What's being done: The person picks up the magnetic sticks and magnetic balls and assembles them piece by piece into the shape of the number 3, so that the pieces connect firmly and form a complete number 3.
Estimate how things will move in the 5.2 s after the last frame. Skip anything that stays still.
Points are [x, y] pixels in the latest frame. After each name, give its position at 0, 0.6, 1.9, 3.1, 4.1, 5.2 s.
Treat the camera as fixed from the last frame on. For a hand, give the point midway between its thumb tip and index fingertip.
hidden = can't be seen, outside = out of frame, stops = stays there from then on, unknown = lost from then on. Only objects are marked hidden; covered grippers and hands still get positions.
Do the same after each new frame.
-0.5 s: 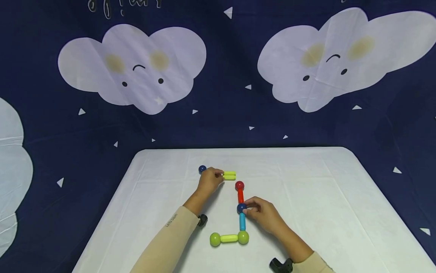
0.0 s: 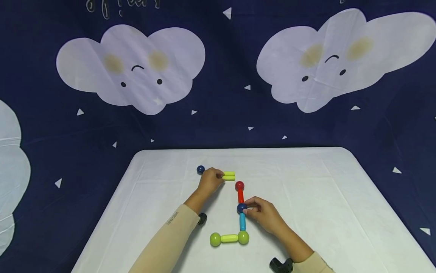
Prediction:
left hand: [225, 179] [226, 181] [225, 186] [225, 186] [218, 179] [209, 180]
right hand: [244, 208] [244, 208] [244, 208] [245, 188] [241, 184] [241, 184]

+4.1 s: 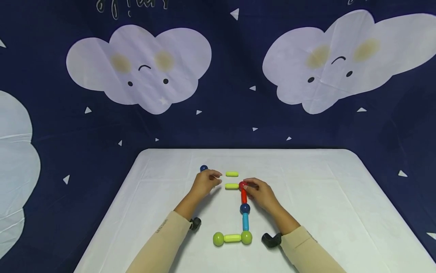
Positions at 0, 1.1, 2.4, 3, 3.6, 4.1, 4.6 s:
dark blue magnetic ball: hidden [212, 180] [222, 186] stops
left hand: [222, 179] [213, 179] [224, 186] [222, 182] stops

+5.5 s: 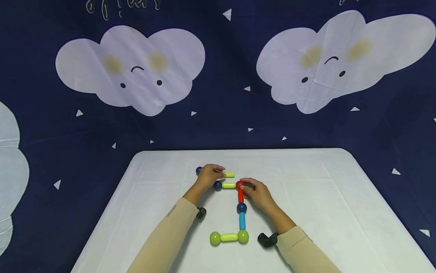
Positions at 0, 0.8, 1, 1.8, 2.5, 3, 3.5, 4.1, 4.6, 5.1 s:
lime green magnetic stick: [228, 175] [222, 176] [218, 178] [205, 194] [223, 207] [230, 206] stops
left hand: [225, 173] [220, 177] [216, 179] [202, 195] [220, 207] [227, 206] stops

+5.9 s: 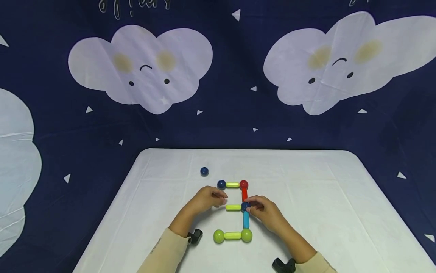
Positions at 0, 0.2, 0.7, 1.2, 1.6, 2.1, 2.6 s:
dark blue magnetic ball: [204, 171] [204, 171] [204, 171] [204, 172] [204, 182] [213, 197] [223, 205]
left hand: [226, 200] [216, 187] [202, 169] [207, 172] [208, 182] [217, 197] [226, 206]

